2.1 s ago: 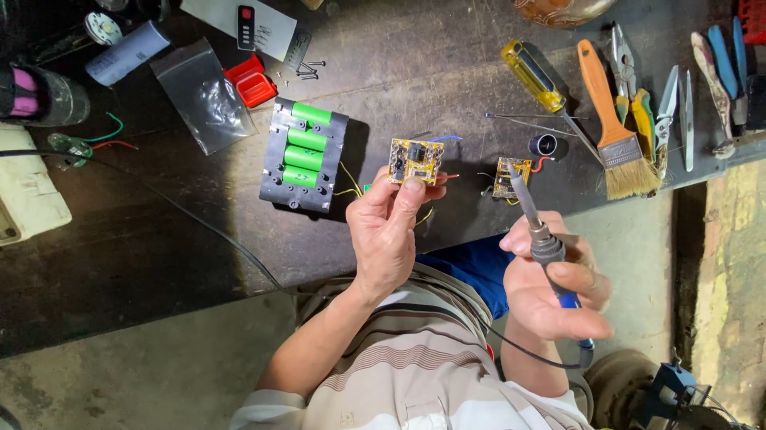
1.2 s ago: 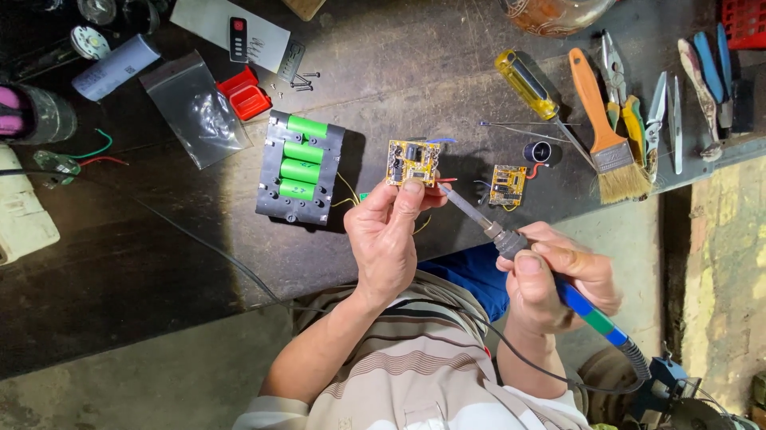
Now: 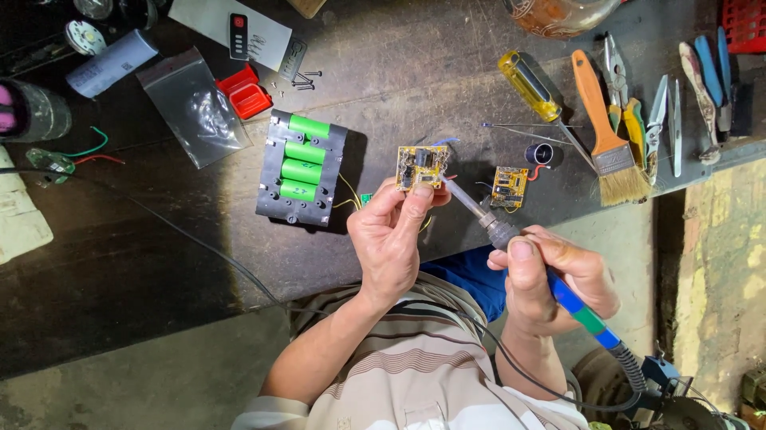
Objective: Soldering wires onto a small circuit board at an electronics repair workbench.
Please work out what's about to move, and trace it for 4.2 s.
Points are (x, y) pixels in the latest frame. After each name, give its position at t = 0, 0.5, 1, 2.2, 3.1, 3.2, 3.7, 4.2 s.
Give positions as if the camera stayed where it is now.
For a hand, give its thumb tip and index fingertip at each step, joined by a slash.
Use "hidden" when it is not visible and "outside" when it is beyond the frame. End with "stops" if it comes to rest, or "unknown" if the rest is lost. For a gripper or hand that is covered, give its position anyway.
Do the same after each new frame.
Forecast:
soldering iron with blue and green handle: (515, 244) (509, 240) (509, 239) (572, 260) (508, 191) (508, 193) (502, 191) (474, 184)
yellow circuit board with colored wires: (421, 168) (422, 166) (422, 166) (418, 164) (444, 174) (445, 176) (441, 176) (429, 176)
left hand: (428, 189)/(436, 180) (429, 188)/(437, 179) (429, 187)/(437, 177) (417, 183)/(434, 184) (440, 183)/(429, 196) (443, 183)/(422, 188) (431, 204)/(412, 175) (419, 210)/(423, 192)
right hand: (525, 242)/(531, 244) (522, 237)/(528, 241) (520, 235)/(526, 241) (593, 284)/(603, 278) (479, 211)/(492, 204) (482, 211)/(492, 206) (483, 208)/(495, 204) (452, 196)/(466, 196)

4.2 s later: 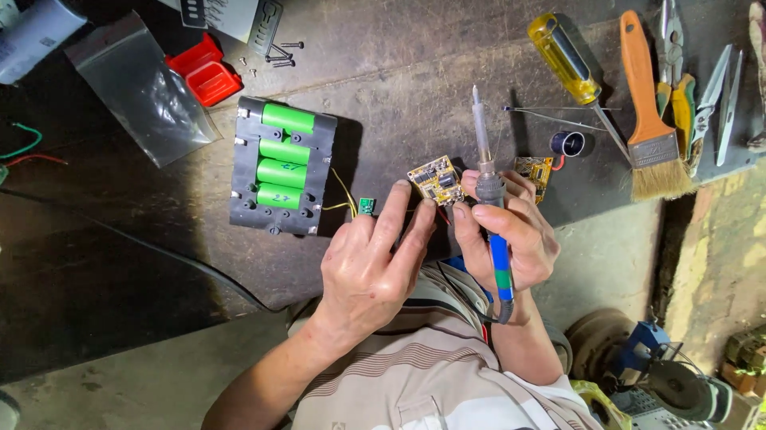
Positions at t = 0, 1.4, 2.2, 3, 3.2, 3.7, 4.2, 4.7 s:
soldering iron with blue and green handle: (491, 193) (504, 196) (555, 206) (481, 191) (485, 192) (520, 180) (513, 194) (513, 195)
yellow circuit board with colored wires: (437, 183) (442, 177) (442, 177) (441, 183) (441, 186) (460, 201) (460, 218) (464, 218)
left hand: (423, 224)/(429, 201) (424, 246)/(425, 239) (237, 190)/(241, 181) (425, 215)/(427, 205) (424, 216)/(429, 210) (432, 236)/(450, 231) (456, 244)/(451, 233) (460, 251)/(456, 237)
right hand: (463, 205)/(481, 210) (472, 204)/(481, 209) (527, 224)/(530, 236) (464, 201)/(458, 212) (464, 204)/(460, 215) (488, 209)/(516, 206) (481, 221)/(513, 217) (482, 223)/(509, 219)

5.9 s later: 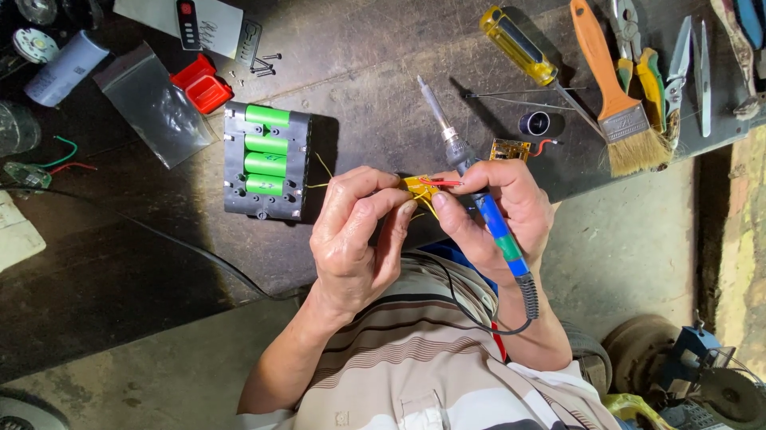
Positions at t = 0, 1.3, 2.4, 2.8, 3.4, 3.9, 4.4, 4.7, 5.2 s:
soldering iron with blue and green handle: (462, 164) (441, 192) (430, 196) (445, 196) (515, 188) (522, 192) (462, 245) (471, 237) (536, 240)
yellow circuit board with colored wires: (420, 188) (409, 175) stops
blue spool of solder wire: hidden hidden hidden hidden hidden (319, 169) (379, 257) (374, 279) (339, 264)
left hand: (407, 201)/(410, 195) (403, 193)/(401, 195) (393, 219)/(381, 204) (388, 225)/(378, 215) outside (349, 199)/(289, 125) (408, 294)/(355, 241) (405, 291)/(391, 254) (367, 239)/(363, 237)
right hand: (440, 197)/(462, 186) (426, 197)/(420, 214) (422, 209)/(415, 221) (423, 196)/(417, 219) (496, 212)/(497, 214) (473, 218)/(506, 220) (425, 265)/(459, 269) (429, 264)/(459, 273) (545, 289)/(543, 239)

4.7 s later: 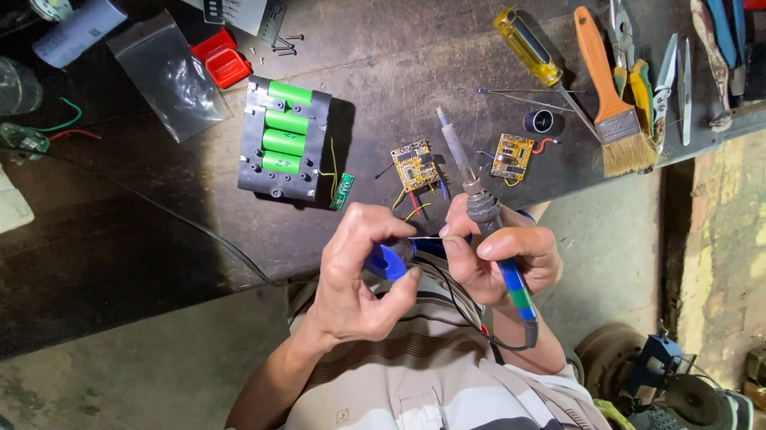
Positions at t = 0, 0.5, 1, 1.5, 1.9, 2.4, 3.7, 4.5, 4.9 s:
soldering iron with blue and green handle: (487, 217) (551, 220) (552, 177) (527, 173) (525, 175) (511, 180) (507, 176) stops
blue spool of solder wire: (390, 258) (355, 243) (366, 233) (376, 225) (384, 226) (383, 224) (383, 217) stops
left hand: (419, 271)/(408, 233) (384, 219)/(380, 216) (388, 200)/(389, 201) (396, 198)/(389, 204) (398, 201)/(390, 208) (398, 201)/(387, 209) (397, 193)/(389, 203) stops
right hand: (445, 245)/(475, 252) (560, 265)/(557, 219) (567, 171)/(576, 156) (528, 167)/(550, 149) (524, 170)/(547, 154) (511, 173)/(534, 157) (509, 172)/(533, 156) (506, 170)/(530, 155) (502, 170)/(527, 155)

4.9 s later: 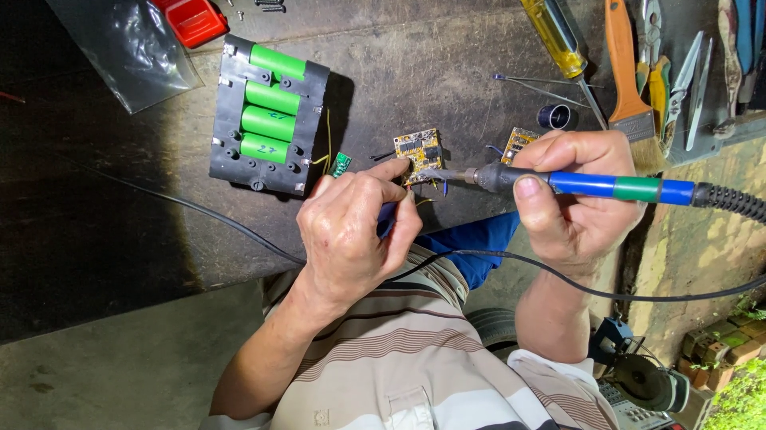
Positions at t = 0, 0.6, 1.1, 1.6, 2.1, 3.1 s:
soldering iron with blue and green handle: (524, 180) (538, 185) (527, 182) (525, 183) (536, 186) (499, 173)
blue spool of solder wire: (384, 217) (384, 217) (385, 217) (385, 218) (385, 218) (344, 240)
left hand: (402, 191)/(392, 201) (402, 191)/(393, 201) (401, 190)/(393, 200) (402, 190)/(394, 200) (403, 190)/(394, 200) (369, 209)/(356, 213)
right hand: (525, 175)/(553, 158) (544, 180)/(569, 163) (530, 178)/(557, 164) (528, 177)/(556, 163) (540, 183)/(567, 166) (452, 202)/(499, 200)

